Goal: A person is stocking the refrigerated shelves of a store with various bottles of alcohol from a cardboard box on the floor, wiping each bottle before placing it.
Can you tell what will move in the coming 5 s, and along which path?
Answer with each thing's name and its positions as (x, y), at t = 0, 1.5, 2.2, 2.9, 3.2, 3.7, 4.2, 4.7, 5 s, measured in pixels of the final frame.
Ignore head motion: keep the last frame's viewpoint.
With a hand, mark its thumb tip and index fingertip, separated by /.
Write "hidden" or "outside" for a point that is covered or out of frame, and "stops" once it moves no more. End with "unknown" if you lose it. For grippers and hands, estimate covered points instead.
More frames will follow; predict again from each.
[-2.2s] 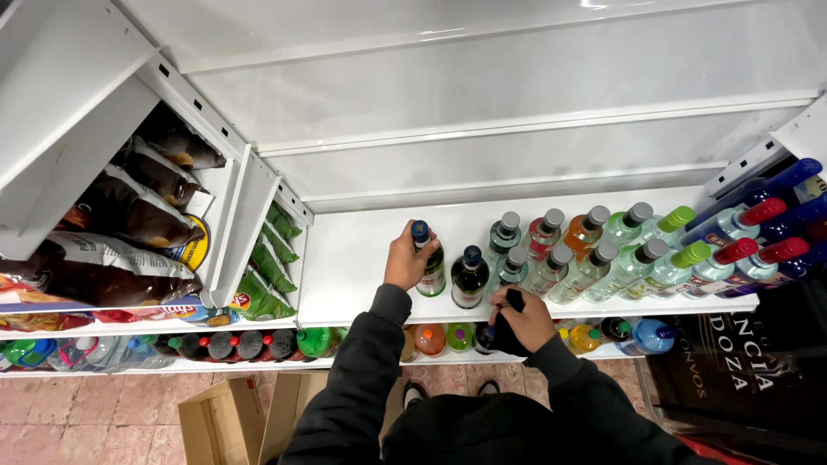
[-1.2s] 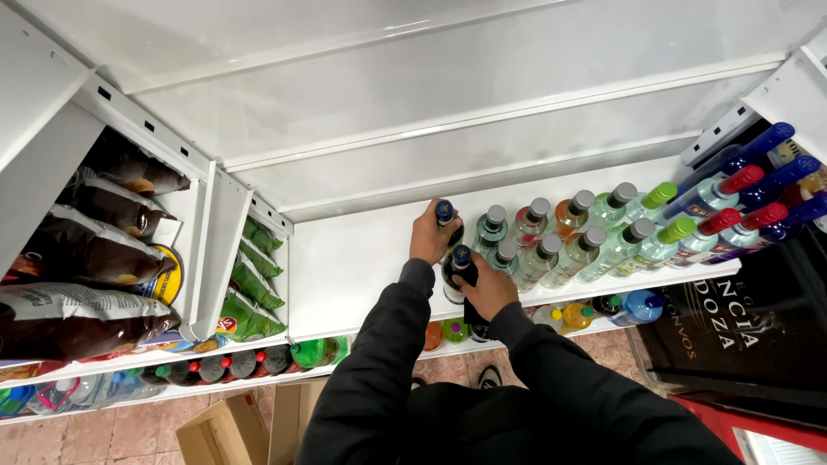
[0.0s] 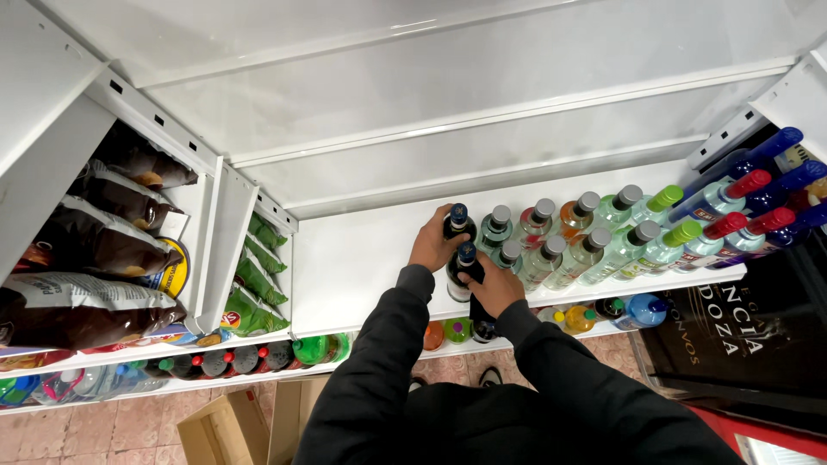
green Gancia bottle with blue cap: (459, 226) (479, 223) stops
black wiping cloth: (476, 292) (405, 402) outside outside outside (350, 464) (374, 464) (358, 457) (330, 457)
left hand: (467, 235)/(454, 208) (388, 405)/(379, 390) outside outside outside outside outside outside outside
right hand: (460, 276)/(474, 249) (419, 403)/(406, 385) (393, 458)/(386, 431) (364, 458)/(357, 464) outside (354, 462)/(350, 452) (374, 463)/(373, 451) (358, 455)/(357, 443) (332, 454)/(329, 443)

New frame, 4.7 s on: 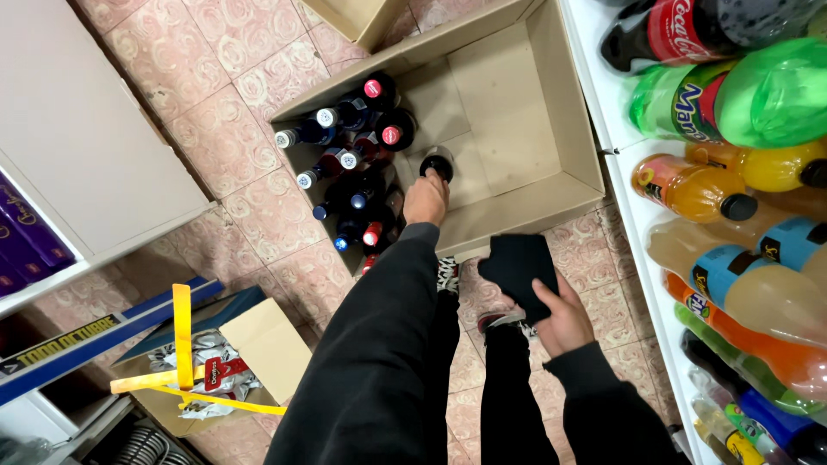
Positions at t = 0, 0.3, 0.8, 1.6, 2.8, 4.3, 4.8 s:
black wiping cloth: (521, 271) (509, 226) (505, 243) (590, 320) hidden hidden hidden
Cinzano Rosso bottle with red label: (395, 130) (395, 130) (398, 124) (454, 126) hidden hidden hidden
left hand: (443, 181)/(428, 178) (453, 187)/(429, 173) (406, 137)/(392, 124) (464, 138)/(454, 123) unknown
right hand: (533, 282)/(537, 257) (522, 236)/(528, 210) (518, 251)/(525, 226) (620, 339)/(616, 297) unknown

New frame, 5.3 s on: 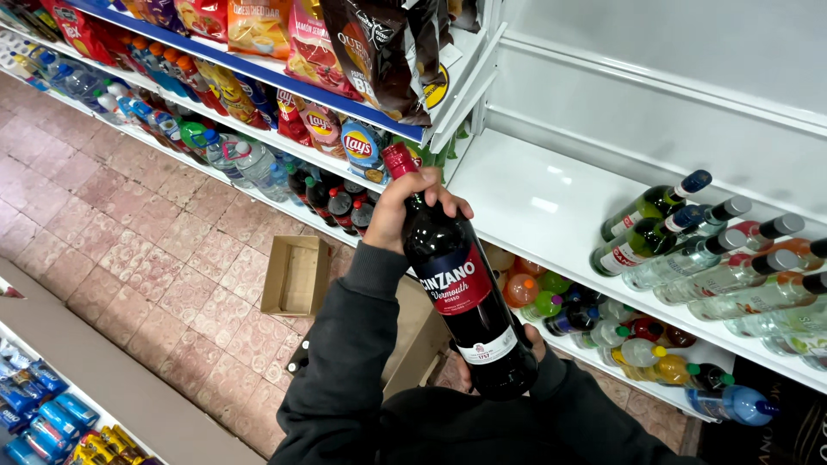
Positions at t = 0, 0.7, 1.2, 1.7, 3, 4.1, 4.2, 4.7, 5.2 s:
black wiping cloth: (519, 341) (506, 282) (513, 299) (523, 305) (663, 309) (664, 290) stops
Cinzano Rosso bottle with red label: (456, 280) (481, 295) (481, 285) (492, 253) (581, 233) (591, 233) stops
left hand: (435, 173)/(429, 202) (496, 223)/(490, 242) (487, 212)/(482, 229) (501, 195)/(495, 215) (631, 217)/(616, 221) (633, 225)/(636, 207) (632, 233)/(624, 200) (631, 235)/(616, 200) (630, 237)/(617, 197)
right hand: (530, 322)/(454, 337) (473, 301)/(479, 262) (482, 315)/(503, 253) (547, 263)/(520, 258) (670, 292)/(648, 293) (668, 271)/(649, 275) stops

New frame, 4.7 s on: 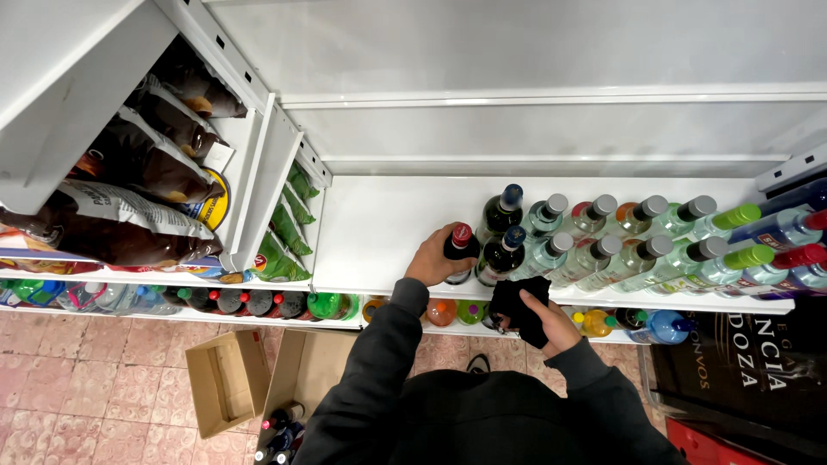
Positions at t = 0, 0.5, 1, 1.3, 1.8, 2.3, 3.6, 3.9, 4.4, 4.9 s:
black wiping cloth: (519, 307) (521, 309) (517, 310) (464, 319) (378, 387) (330, 446) (398, 411) (366, 403) (361, 415) (356, 412)
left hand: (479, 262)/(460, 224) (480, 264)/(459, 221) (463, 273)/(427, 234) (414, 317)/(405, 306) (374, 391)/(372, 391) (326, 464)/(325, 453) outside outside (279, 433)/(262, 430) (273, 421)/(265, 427)
right hand: (513, 288)/(506, 293) (519, 291)/(504, 299) (511, 293)/(499, 298) (446, 308)/(458, 308) (367, 372)/(355, 380) (319, 440)/(310, 434) (396, 425)/(388, 397) (363, 409)/(362, 395) (358, 420)/(360, 408) (355, 415)/(359, 406)

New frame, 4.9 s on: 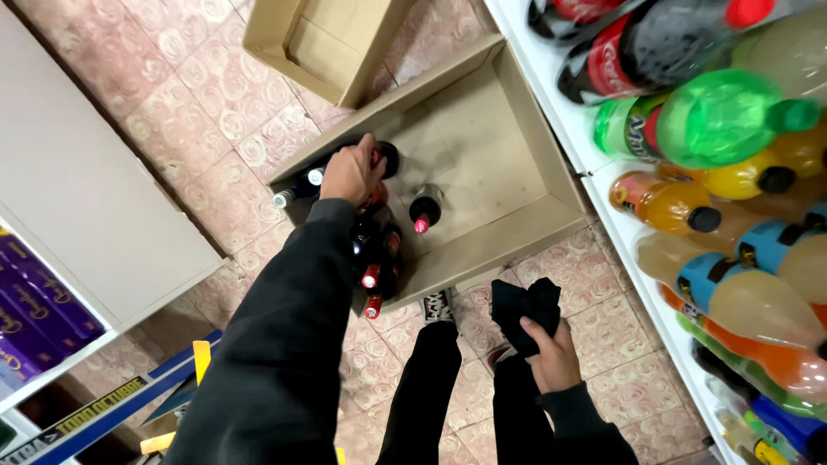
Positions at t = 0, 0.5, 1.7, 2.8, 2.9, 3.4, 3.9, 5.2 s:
black wiping cloth: (525, 311) outside outside hidden hidden hidden hidden hidden
Cinzano Segundo bottle with white label: (382, 159) outside hidden hidden hidden hidden hidden hidden
right hand: (526, 320)/(530, 304) outside/(671, 412) unknown

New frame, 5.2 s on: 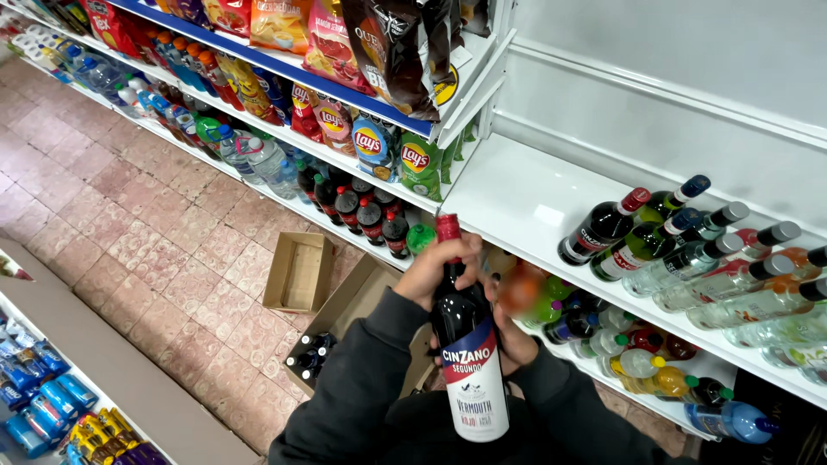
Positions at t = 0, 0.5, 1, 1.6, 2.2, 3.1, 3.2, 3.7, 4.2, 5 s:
black wiping cloth: (496, 331) (511, 328) (494, 271) (506, 248) (508, 320) (632, 249) (661, 243) (699, 221) (707, 222) (700, 216)
Cinzano Segundo bottle with white label: (468, 342) (482, 355) (486, 358) (487, 352) (477, 293) (601, 210) (601, 200) (583, 185) (597, 183) (622, 197)
left hand: (478, 246)/(470, 255) (494, 288)/(516, 300) (455, 262)/(513, 289) (492, 262)/(514, 275) (498, 237)/(512, 239) (627, 164)/(620, 176) (630, 167)/(618, 172) (600, 174)/(598, 169) (613, 181)/(610, 176) (632, 201)/(633, 196)
right hand: (504, 305)/(445, 305) (508, 329)/(482, 305) (503, 299)/(491, 254) (500, 245)/(492, 251) (509, 295)/(496, 289) (625, 228)/(614, 241) (661, 227)/(646, 241) (699, 208)/(681, 220) (707, 209)/(693, 221) (691, 210)/(686, 215)

